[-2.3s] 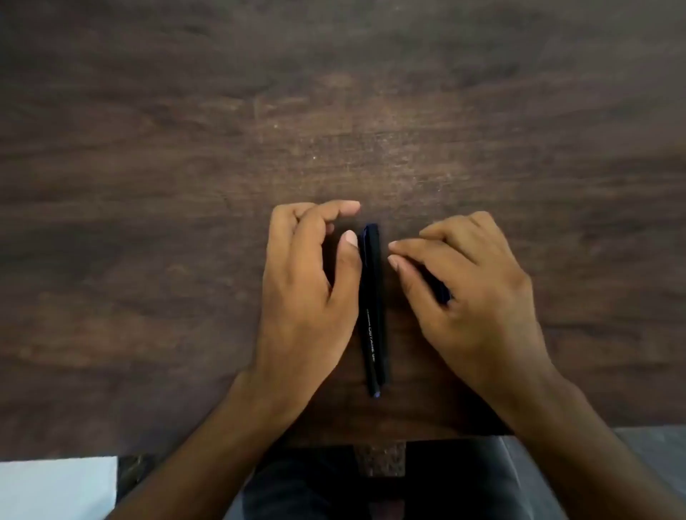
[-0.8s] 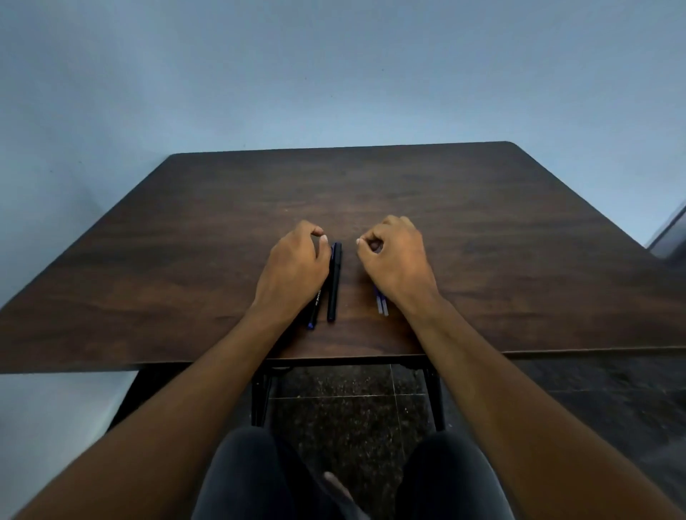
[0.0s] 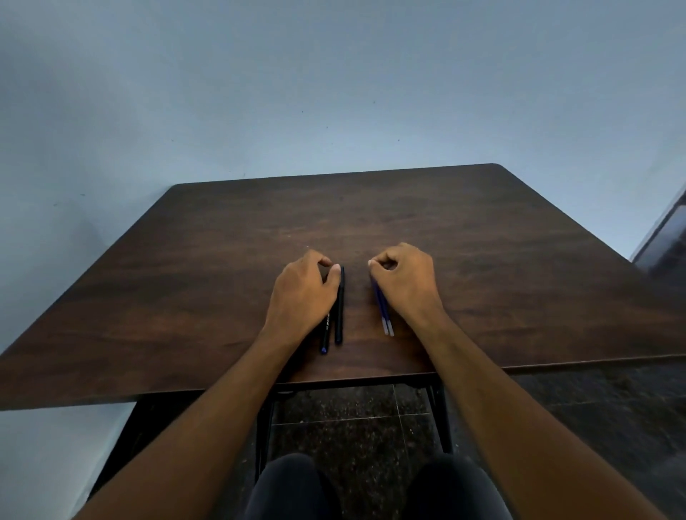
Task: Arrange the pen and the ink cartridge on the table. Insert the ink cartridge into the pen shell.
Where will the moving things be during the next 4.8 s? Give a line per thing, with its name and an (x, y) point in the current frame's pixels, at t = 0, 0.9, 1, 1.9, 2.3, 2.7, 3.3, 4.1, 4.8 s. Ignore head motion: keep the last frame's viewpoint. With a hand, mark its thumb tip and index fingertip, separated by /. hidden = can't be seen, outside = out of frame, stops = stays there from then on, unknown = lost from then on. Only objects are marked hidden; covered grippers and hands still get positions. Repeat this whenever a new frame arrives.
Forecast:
black pen barrel: (340, 313) (340, 313) (340, 313) (340, 313) (346, 314) (353, 296) (355, 263) (363, 264) (382, 268)
black pen cap: (342, 277) (342, 277) (342, 277) (334, 276) (336, 274) (331, 245) (315, 244) (324, 246) (324, 251)
left hand: (337, 263)/(328, 262) (340, 269)/(333, 260) (337, 266)/(331, 259) (311, 257)/(323, 260) (316, 254)/(321, 259) (318, 237)/(329, 257) (317, 244)/(332, 244) (325, 246)/(328, 249) (322, 244)/(322, 248)
right hand: (372, 261)/(371, 271) (383, 256)/(378, 255) (383, 258)/(379, 256) (334, 289)/(352, 289) (326, 288)/(346, 291) (334, 274)/(347, 273) (327, 254)/(324, 274) (335, 254)/(325, 264) (390, 274)/(379, 291)

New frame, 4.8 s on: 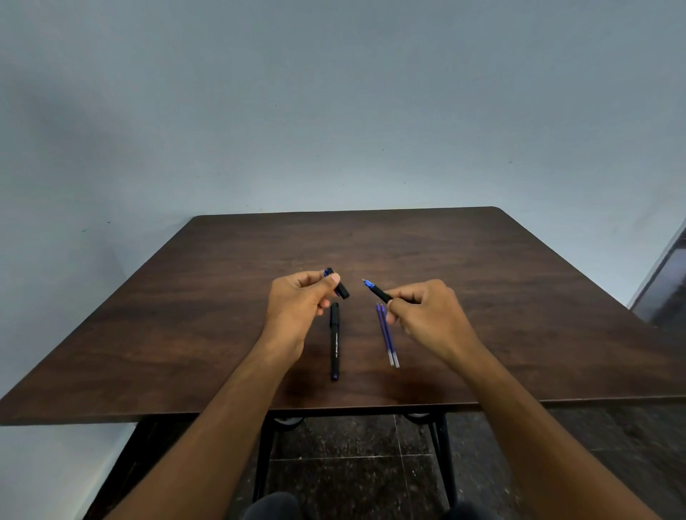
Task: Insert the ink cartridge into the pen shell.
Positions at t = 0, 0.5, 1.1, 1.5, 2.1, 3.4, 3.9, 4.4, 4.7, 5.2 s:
black pen barrel: (390, 301) (400, 311) (373, 315) (381, 315) (378, 313) (372, 321) (373, 329) (387, 341) (396, 339) (397, 348)
black pen cap: (338, 284) (357, 310) (358, 326) stops
black pen grip with blue tip: (375, 289) (385, 298) (356, 301) (351, 298) (347, 295) (345, 298) (340, 294) (340, 289) (314, 275) (357, 345)
left hand: (335, 278)/(335, 281) (361, 313)/(348, 309) (352, 300)/(361, 294) (353, 287)/(355, 293) (351, 294)/(355, 290) (347, 277)/(352, 287) (344, 283)/(342, 286) (343, 282)/(339, 282) (318, 270)/(314, 271) (371, 340)/(353, 323)
right hand: (397, 307)/(387, 323) (401, 312)/(391, 311) (374, 311)/(370, 331) (367, 310)/(367, 332) (365, 310)/(361, 328) (363, 316)/(357, 308) (362, 317)/(357, 300) (370, 319)/(363, 312) (382, 321)/(374, 318) (377, 319)/(371, 316)

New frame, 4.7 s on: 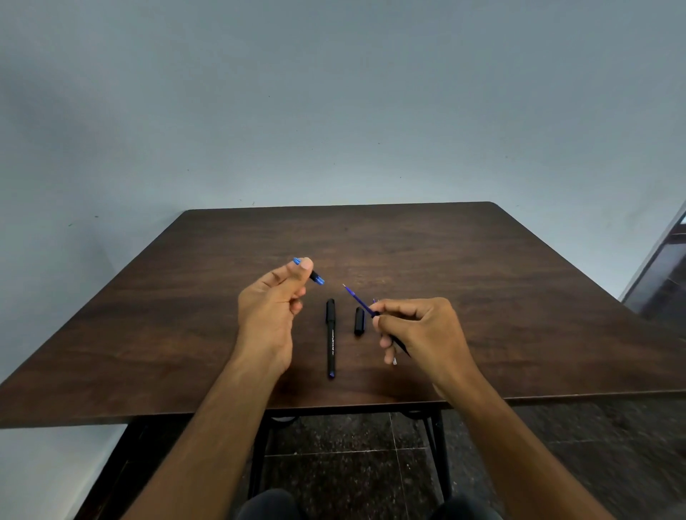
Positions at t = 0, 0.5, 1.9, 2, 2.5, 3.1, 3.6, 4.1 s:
black pen barrel: (393, 337) (395, 346) (384, 348) (381, 350) (368, 354) (330, 358) (317, 359) (326, 332)
black pen grip with blue tip: (310, 272) (354, 344) (347, 347) stops
blue ink cartridge: (358, 299) (357, 298) (338, 293) (338, 294) (291, 288) (247, 337) (242, 342) (251, 324)
left hand: (313, 267)/(309, 268) (368, 338)/(349, 321) (339, 288)/(342, 296) (338, 287)/(341, 294) (285, 270)/(288, 275) (268, 310)/(262, 319) (274, 315)/(258, 320) (331, 321)/(329, 317)
right hand: (379, 318)/(371, 316) (374, 317)/(368, 313) (360, 321)/(355, 314) (358, 322)/(352, 314) (345, 327)/(340, 319) (307, 327)/(306, 323) (301, 330)/(302, 323) (325, 300)/(336, 297)

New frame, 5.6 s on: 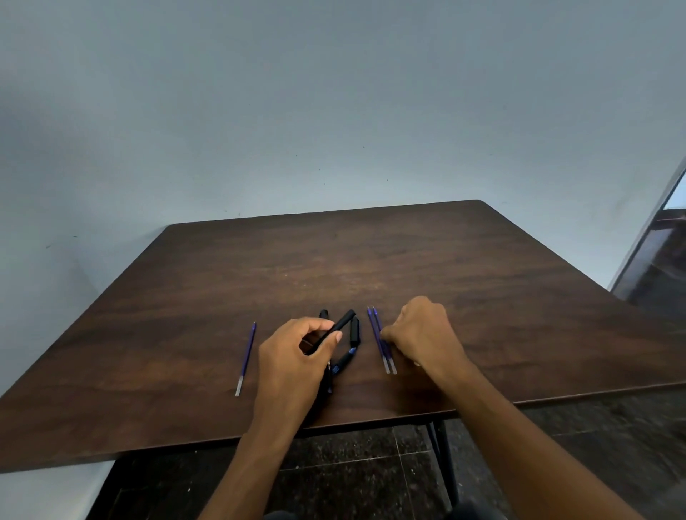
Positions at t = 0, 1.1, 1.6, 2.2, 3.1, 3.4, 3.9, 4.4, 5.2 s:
black pen barrel: (327, 335) (327, 338) (329, 339) (325, 339) (309, 335) (307, 335) (306, 335) (308, 333) (312, 337)
black pen grip with blue tip: (344, 360) (344, 360) (344, 360) (344, 360) (344, 360) (344, 360) (349, 345) (377, 303) (380, 285)
blue ink cartridge: (385, 341) (392, 323) (387, 285) (366, 298) (342, 304) (341, 303) (339, 301) (340, 301) (347, 307)
left hand: (338, 333)/(334, 324) (339, 337)/(335, 330) (340, 342)/(334, 331) (338, 339)/(333, 330) (322, 336)/(321, 320) (318, 336)/(319, 322) (318, 336)/(317, 322) (317, 335)/(317, 322) (322, 340)/(323, 326)
right hand: (378, 330)/(395, 336) (377, 315)/(391, 329) (386, 278)/(387, 290) (359, 308)/(361, 317) (349, 301)/(355, 309) (345, 352)/(333, 342) (343, 353)/(338, 341) (367, 310)/(365, 304) (372, 291)/(369, 286)

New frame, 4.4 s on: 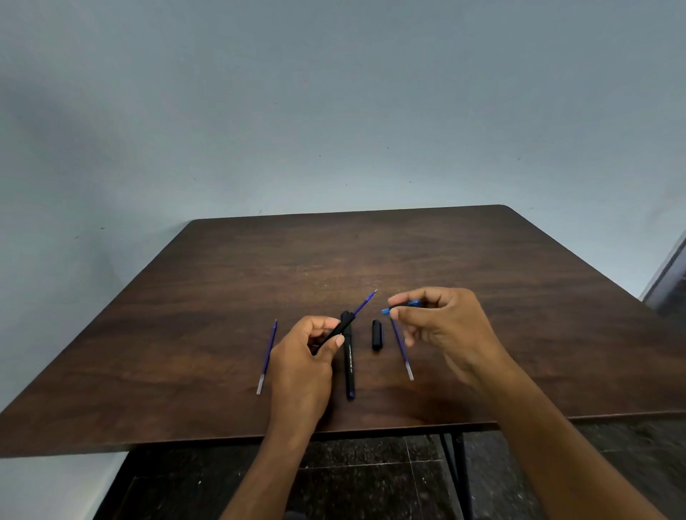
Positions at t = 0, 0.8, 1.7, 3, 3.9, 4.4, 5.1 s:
black pen grip with blue tip: (402, 307) (406, 289) (395, 297) (370, 312) stops
right hand: (393, 314)/(391, 308) (398, 295)/(394, 289) (388, 301)/(382, 297) (361, 313)/(366, 323) (367, 318)/(365, 311) (367, 317)/(367, 309) (355, 318)/(360, 312)

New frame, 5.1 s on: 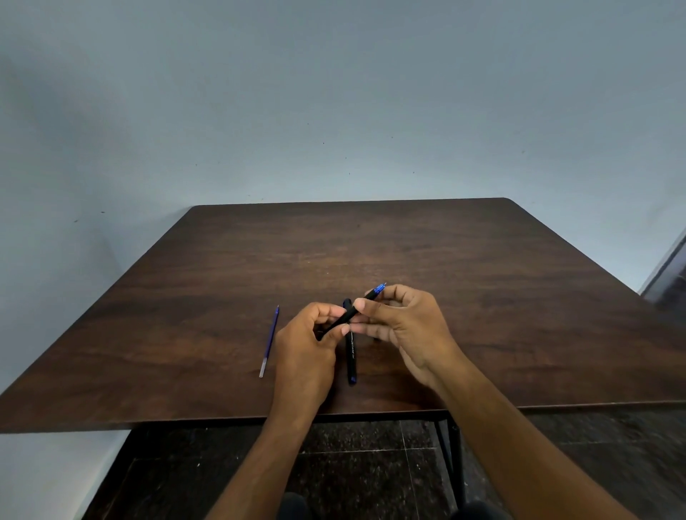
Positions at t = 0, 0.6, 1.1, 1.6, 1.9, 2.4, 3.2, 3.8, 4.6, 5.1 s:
black pen cap: (378, 328) (378, 328) (378, 328) (378, 328) (378, 328) (378, 328) (378, 328) (375, 316) (404, 276) (395, 279)
left hand: (347, 326)/(345, 312) (344, 326)/(344, 311) (344, 326)/(342, 313) (346, 328)/(342, 314) (346, 327)/(343, 313) (345, 318)/(350, 306) (340, 311)/(344, 307) (344, 317)/(344, 310) (349, 322)/(348, 312) (349, 322)/(348, 313)
right hand: (359, 304)/(362, 298) (358, 310)/(355, 300) (355, 308)/(356, 299) (356, 306)/(358, 297) (355, 302)/(359, 303) (367, 301)/(361, 297) (377, 302)/(379, 301) (371, 321)/(387, 321) (399, 281)/(409, 265) (392, 285)/(402, 269)

